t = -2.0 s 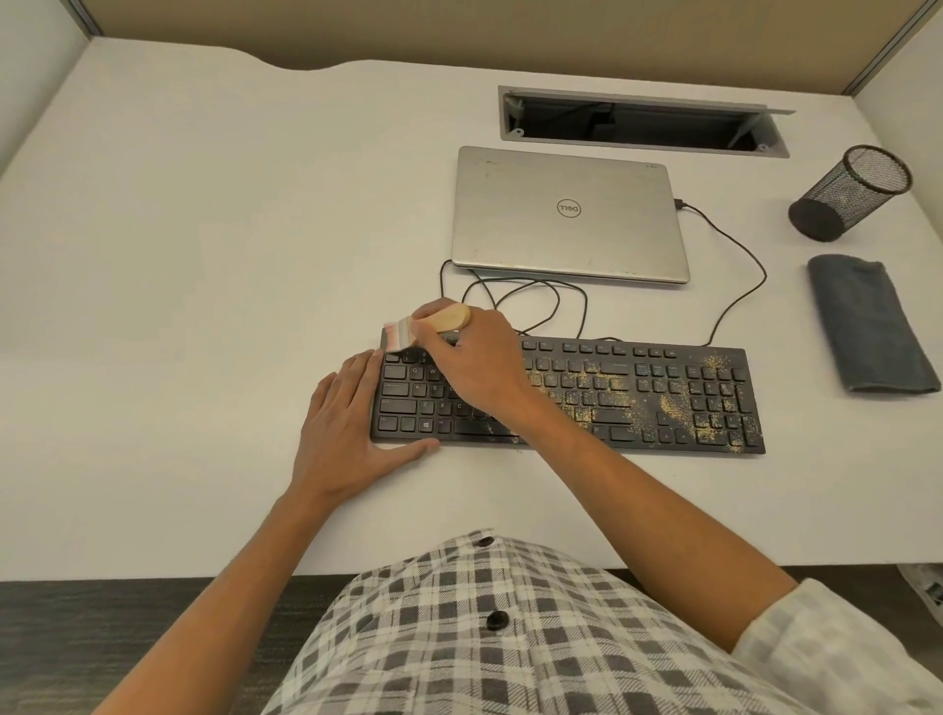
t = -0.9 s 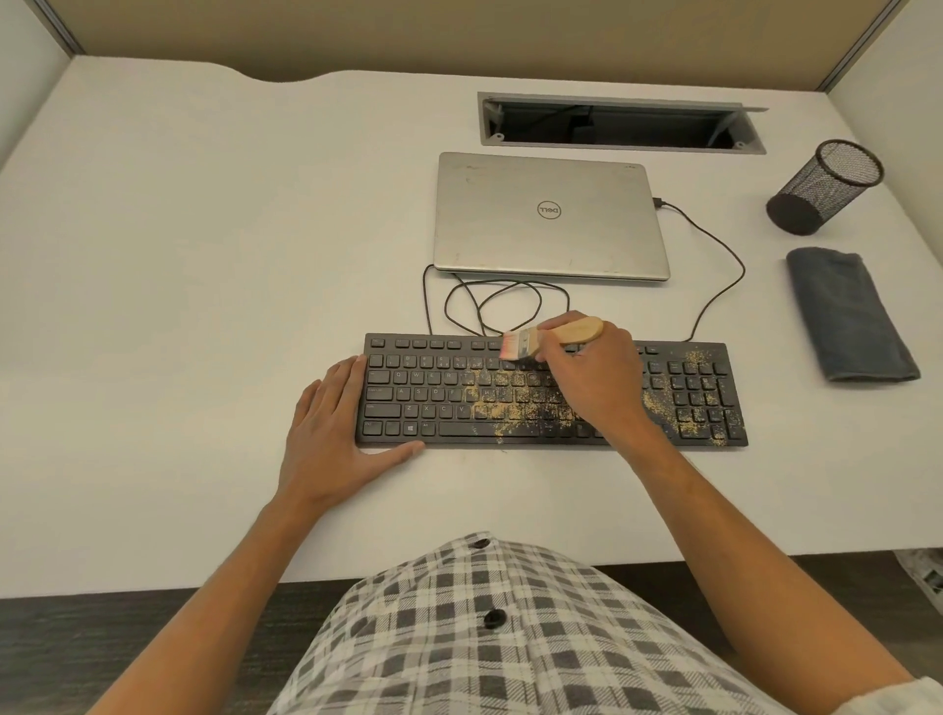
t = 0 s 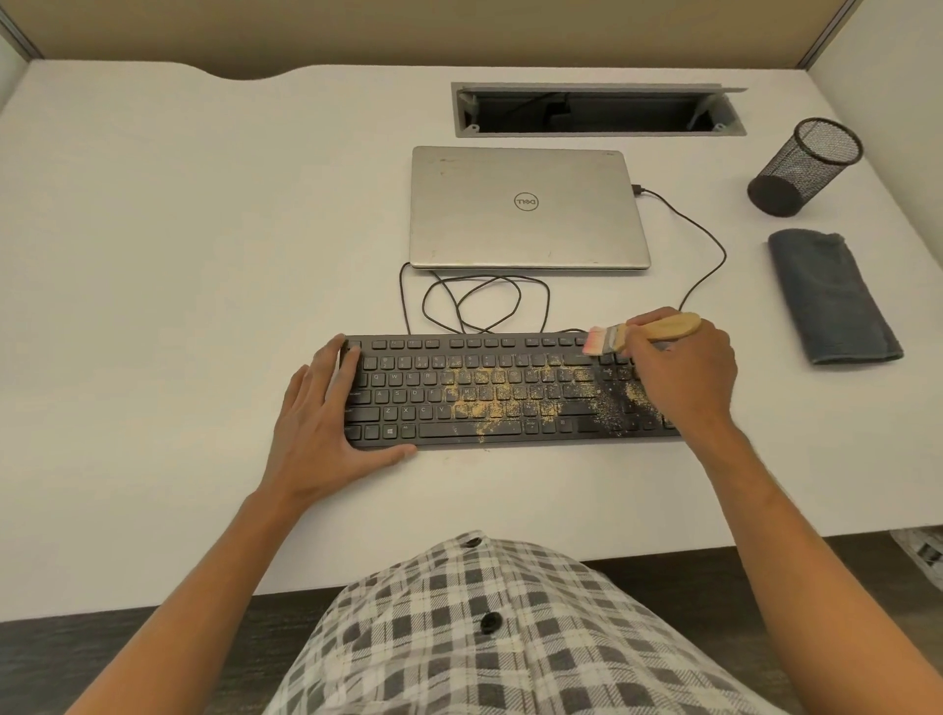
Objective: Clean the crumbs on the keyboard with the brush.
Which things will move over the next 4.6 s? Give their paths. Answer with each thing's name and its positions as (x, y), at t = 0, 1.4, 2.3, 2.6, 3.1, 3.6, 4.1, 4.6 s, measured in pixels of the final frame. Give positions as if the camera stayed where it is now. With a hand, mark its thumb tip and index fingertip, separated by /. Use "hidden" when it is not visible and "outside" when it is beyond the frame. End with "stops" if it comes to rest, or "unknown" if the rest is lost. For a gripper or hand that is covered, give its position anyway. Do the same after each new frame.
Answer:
small wooden-handled paintbrush: (639, 333) (435, 335) (434, 331) (438, 335) (425, 342) (424, 346) (421, 352) (416, 356)
left hand: (411, 444)/(354, 346) (442, 442)/(384, 351) stops
right hand: (639, 327)/(628, 330) (417, 333)/(438, 342) (430, 333)/(447, 334) (429, 338)/(448, 340) (416, 335)/(436, 340) (413, 341)/(436, 340) (404, 346)/(431, 346) (398, 354)/(416, 348)

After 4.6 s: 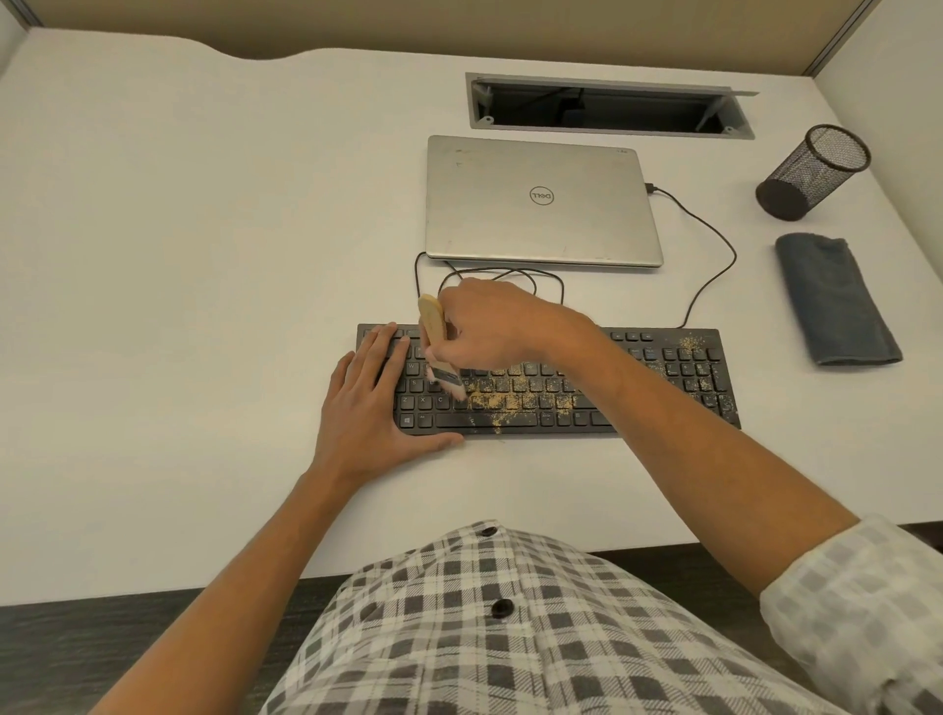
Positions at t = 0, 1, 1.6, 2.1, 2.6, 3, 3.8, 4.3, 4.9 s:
small wooden-handled paintbrush: (439, 345) (435, 338) (421, 331) (437, 357) (458, 337) (463, 361) (458, 346) (450, 358) (443, 356)
right hand: (422, 343)/(438, 337) (424, 342)/(454, 339) (407, 333)/(424, 342) (425, 348)/(455, 347) (444, 336)/(470, 343) (448, 356)/(478, 353) (444, 342)/(468, 348) (436, 354)/(467, 357) (426, 346)/(459, 350)

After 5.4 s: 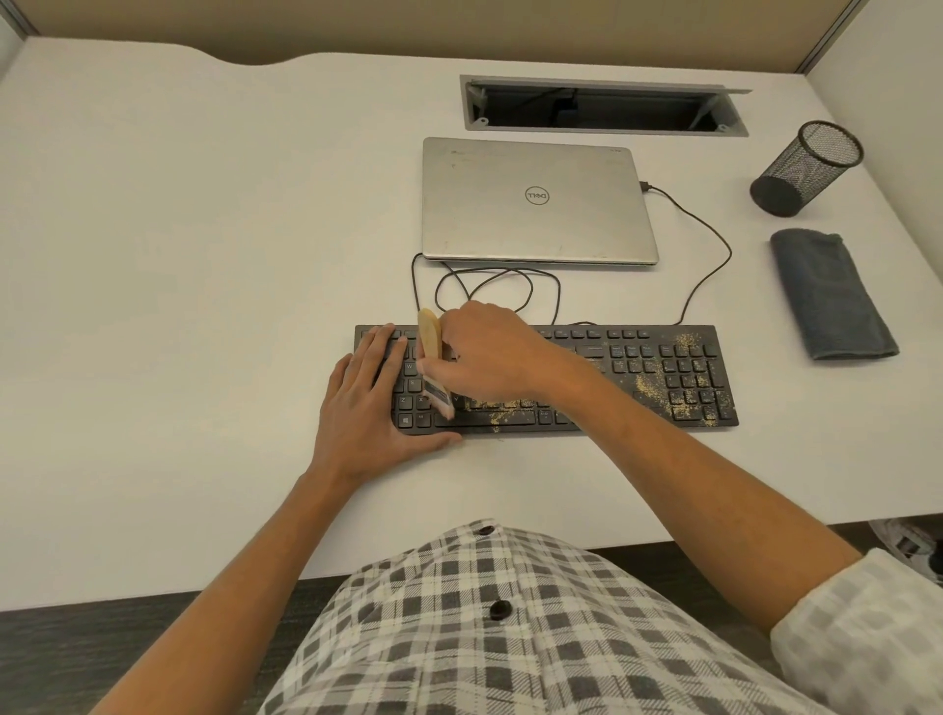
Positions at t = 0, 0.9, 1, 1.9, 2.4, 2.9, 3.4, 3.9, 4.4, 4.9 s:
small wooden-handled paintbrush: (433, 361) (465, 371) (457, 353) (471, 365) (473, 372) (484, 380) (498, 368) (569, 344) (626, 318) (591, 307)
right hand: (418, 358)/(448, 365) (449, 364)/(476, 362) (442, 354)/(469, 355) (452, 356)/(479, 363) (461, 362)/(483, 372) (471, 376)/(479, 392) (486, 361)/(479, 365) (562, 326)/(557, 342) (626, 305)/(610, 317) (583, 301)/(574, 305)

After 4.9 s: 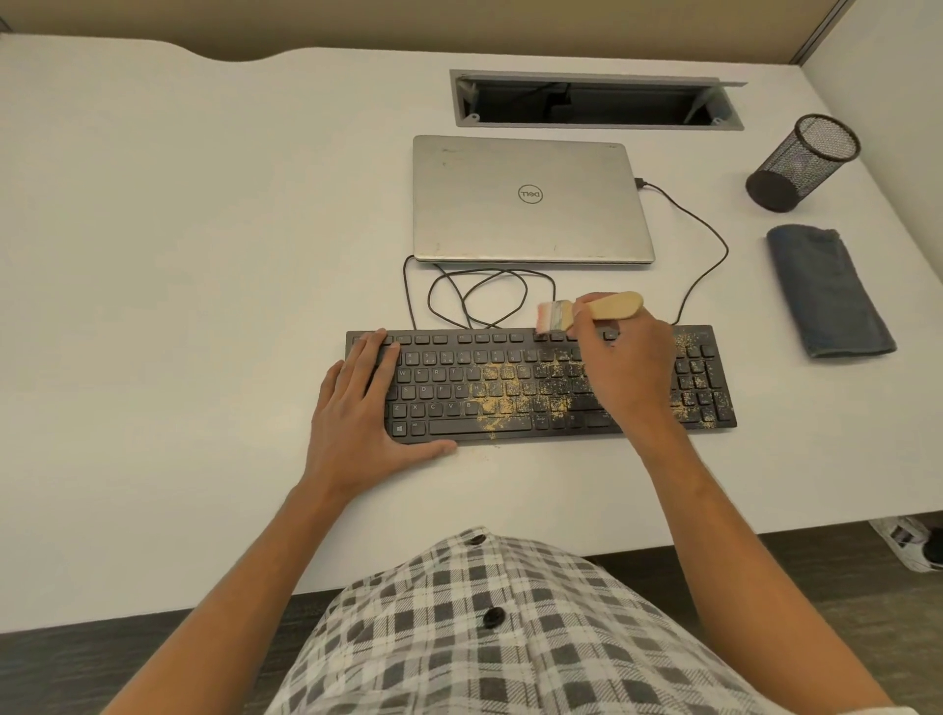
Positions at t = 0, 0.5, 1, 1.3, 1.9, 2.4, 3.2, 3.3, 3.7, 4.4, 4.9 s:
small wooden-handled paintbrush: (588, 311) (555, 324) (549, 328) (544, 329) (531, 331) (525, 327) (510, 335) (511, 335) (505, 341) (493, 328) (484, 334)
right hand: (579, 305)/(570, 309) (549, 309)/(543, 326) (546, 311)/(555, 331) (537, 315)/(542, 337) (522, 317)/(528, 337) (515, 314)/(524, 330) (500, 324)/(509, 342) (499, 323)/(510, 342) (494, 326)/(509, 343) (484, 320)/(498, 338) (474, 324)/(501, 345)

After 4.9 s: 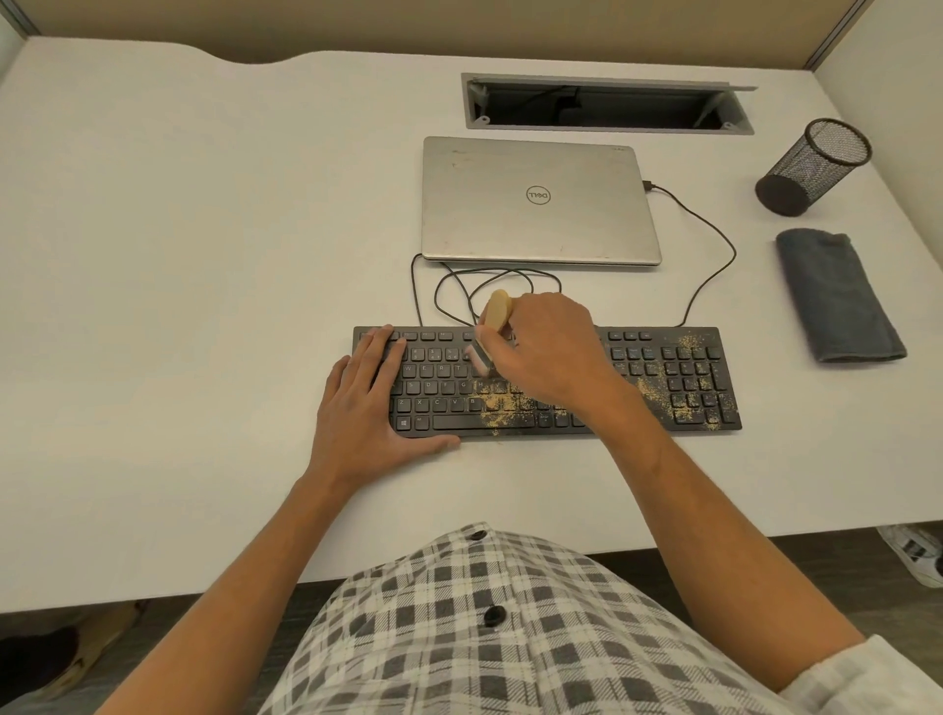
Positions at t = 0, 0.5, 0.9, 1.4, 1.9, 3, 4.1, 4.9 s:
small wooden-handled paintbrush: (489, 330) (484, 331) (477, 341) (467, 331) (455, 342) (424, 348) (462, 340) (467, 344)
left hand: (457, 434)/(398, 340) (458, 433)/(399, 341) (457, 434)/(398, 340) (422, 434)/(364, 345) (412, 431)/(360, 350) stops
right hand: (479, 320)/(506, 342) (476, 319)/(497, 340) (464, 321)/(490, 348) (457, 325)/(476, 349) (443, 325)/(465, 346) (417, 346)/(445, 355) (457, 342)/(474, 344) (461, 338)/(495, 348)

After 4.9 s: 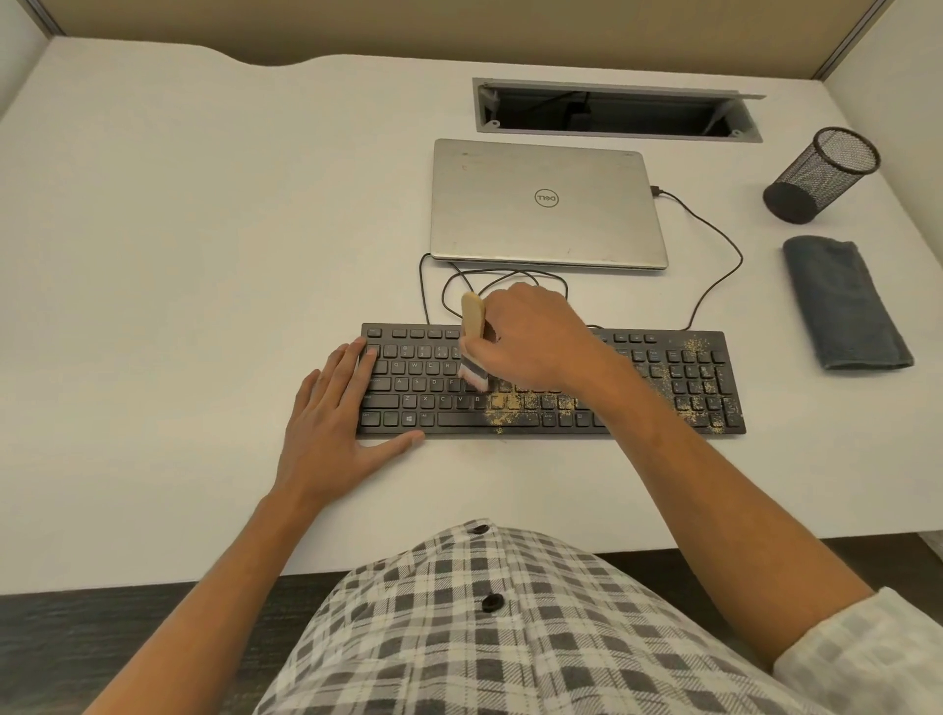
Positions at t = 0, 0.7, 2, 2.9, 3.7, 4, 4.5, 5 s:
small wooden-handled paintbrush: (473, 341) (489, 363) (477, 358) (483, 370) (472, 372) (463, 364) (458, 356) (478, 374)
right hand: (468, 335)/(501, 345) (479, 351)/(511, 356) (465, 345)/(497, 346) (470, 364)/(511, 371) (456, 358)/(497, 365) (450, 355)/(490, 363) (452, 352)/(489, 360) (472, 364)/(507, 367)

